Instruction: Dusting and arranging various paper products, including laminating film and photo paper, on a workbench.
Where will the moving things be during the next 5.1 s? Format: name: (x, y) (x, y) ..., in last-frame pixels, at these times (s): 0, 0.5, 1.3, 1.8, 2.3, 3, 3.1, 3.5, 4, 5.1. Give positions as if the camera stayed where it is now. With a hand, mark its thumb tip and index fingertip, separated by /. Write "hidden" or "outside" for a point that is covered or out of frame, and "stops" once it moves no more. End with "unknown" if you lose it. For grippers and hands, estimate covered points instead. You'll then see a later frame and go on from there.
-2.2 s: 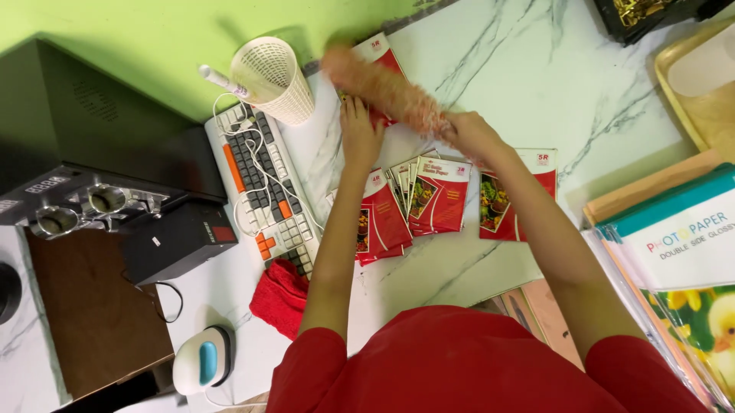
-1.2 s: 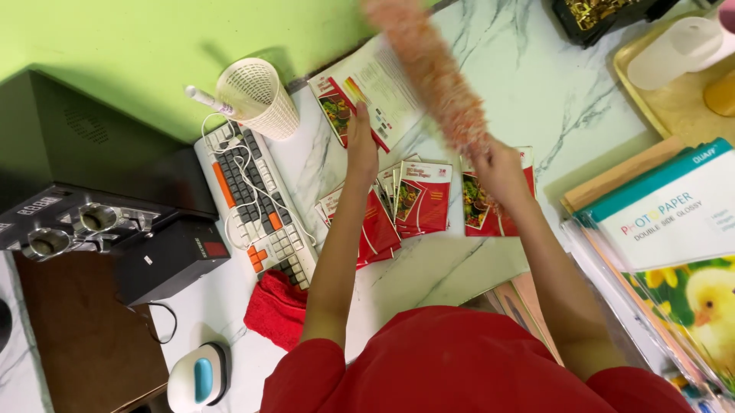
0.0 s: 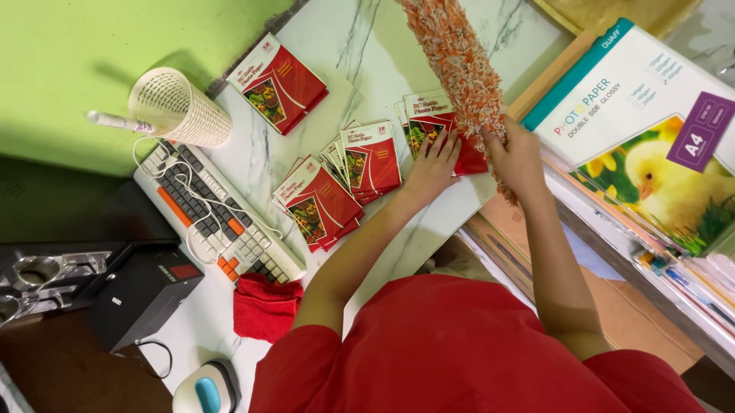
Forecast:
orange and white fluffy duster: (471, 86) (343, 89) (339, 46) (318, 61) (356, 82) (518, 69) (498, 65) (403, 78) (310, 58) (303, 71)
red 5R photo paper pack: (277, 83) (277, 83) (277, 83) (256, 65) (345, 45) (454, 130) stops
red 5R photo paper pack: hidden hidden hidden (273, 85) (273, 85) (273, 85) (273, 85) (273, 85) (273, 85) (296, 52)
left hand: (458, 179)/(457, 139) (333, 127)/(332, 115) (314, 115)/(281, 83) (271, 80)/(262, 70) (307, 76)/(319, 62) (442, 163)/(462, 137) (443, 168)/(460, 144) (399, 135)/(399, 122) (286, 118)/(281, 108) (266, 85)/(275, 85)
right hand: (485, 130)/(492, 117) (394, 119)/(403, 107) (380, 77)/(383, 68) (379, 102)/(379, 97) (413, 134)/(413, 126) (525, 111)/(515, 107) (510, 114)/(506, 113) (432, 122)/(441, 121) (354, 82)/(354, 74) (367, 118)/(367, 106)

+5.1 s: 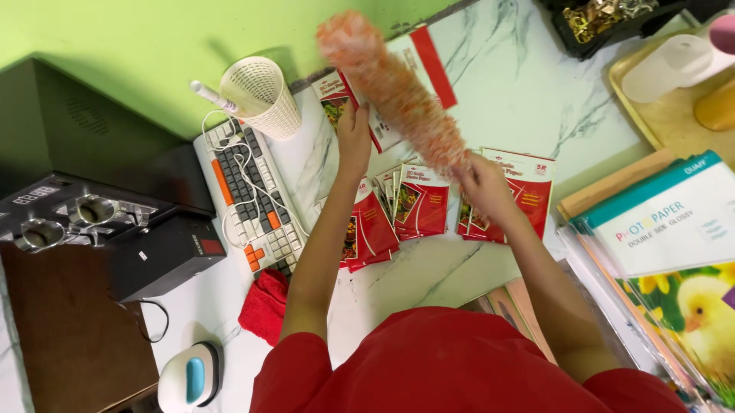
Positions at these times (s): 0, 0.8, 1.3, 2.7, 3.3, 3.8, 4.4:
orange and white fluffy duster: (408, 109) (594, 161) (523, 144) (450, 88) (443, 117) (612, 146) (528, 142)
red 5R photo paper pack: (402, 87) (504, 176) (505, 199) (505, 199) (505, 199) (505, 199) hidden
red 5R photo paper pack: (335, 99) (335, 99) (335, 99) (359, 109) (405, 104) (486, 134) (493, 190)
left hand: (364, 107)/(370, 109) (482, 193)/(508, 174) (495, 227)/(504, 211) (373, 133)/(361, 114) (377, 129)/(384, 123) (472, 159)/(473, 131) (491, 221)/(502, 203)
right hand: (453, 171)/(456, 159) (579, 204)/(587, 207) (533, 205)/(542, 202) (479, 135)/(484, 131) (489, 182)/(493, 175) (600, 191)/(609, 185) (537, 199)/(546, 193)

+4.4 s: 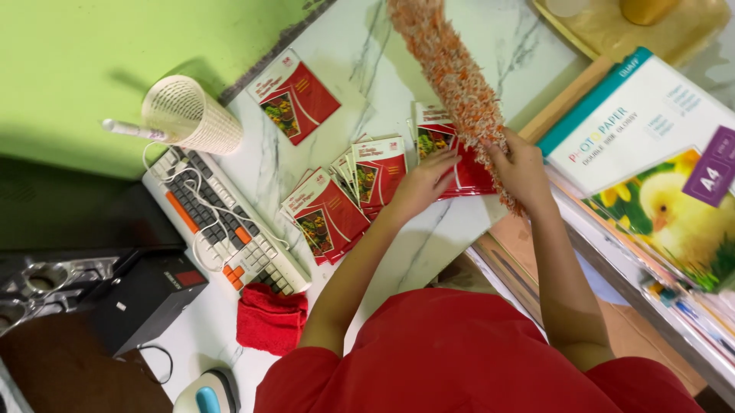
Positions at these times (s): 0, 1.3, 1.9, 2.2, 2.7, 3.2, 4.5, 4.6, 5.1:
orange and white fluffy duster: (459, 89) (366, 47) (332, 47) (300, 82) (335, 73) (344, 73) stops
red 5R photo paper pack: (293, 96) (277, 77) (284, 87) (273, 106) (293, 107) (450, 121) hidden hidden hidden
left hand: (452, 177)/(457, 156) (305, 103)/(294, 75) (260, 114)/(263, 98) (254, 131)/(254, 117) (295, 145)/(282, 129) (450, 169)/(451, 144) (441, 146)/(423, 135) (440, 146)/(422, 130) (436, 177)/(411, 146)
right hand: (487, 143)/(496, 135) (409, 77)/(411, 62) (384, 98)/(381, 79) (379, 106)/(366, 93) (359, 87)/(360, 71) (465, 121)/(466, 101) (470, 125)/(501, 97) (472, 125)/(505, 95) (465, 163)/(498, 120)

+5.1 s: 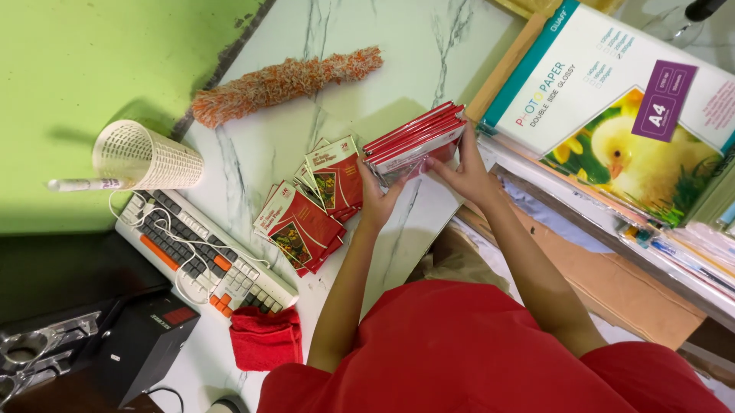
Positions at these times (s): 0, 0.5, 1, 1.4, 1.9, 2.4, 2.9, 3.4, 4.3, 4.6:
stack of red 5R photo paper packs: (416, 143) (431, 148) (417, 160) (424, 157) (423, 162) (435, 168) stops
left hand: (404, 176)/(373, 148) (421, 173)/(395, 147) (412, 175)/(404, 168) (418, 184)/(407, 183) (412, 187)/(413, 192) (301, 214)/(280, 205) (279, 233)/(263, 239) (294, 246)/(275, 236) (300, 247)/(254, 246) (292, 247)/(258, 245)
right hand: (429, 159)/(455, 110) (442, 166)/(459, 122) (442, 163)/(452, 143) (442, 154)/(453, 147) (430, 154)/(440, 126) (336, 190)/(340, 151) (322, 241)/(313, 220) (315, 238)/(302, 204) (318, 239)/(305, 201) (308, 236)/(291, 193)

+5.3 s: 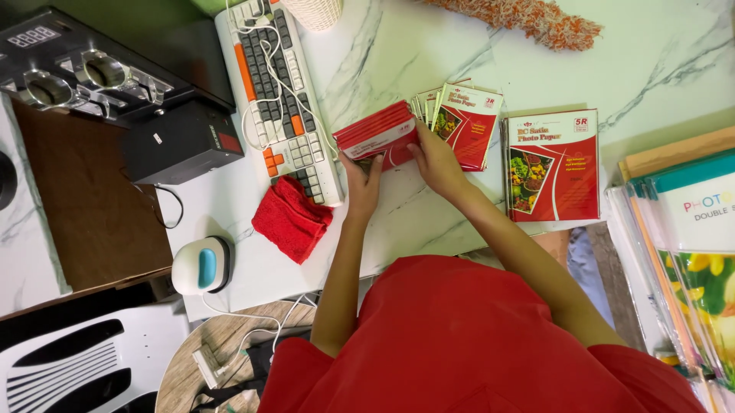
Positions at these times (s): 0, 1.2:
stack of red 4R photo paper packs: (378, 137) (560, 168)
left hand: (379, 156)/(352, 136) (536, 192)/(527, 160)
right hand: (411, 147)/(414, 120) (594, 172)/(600, 165)

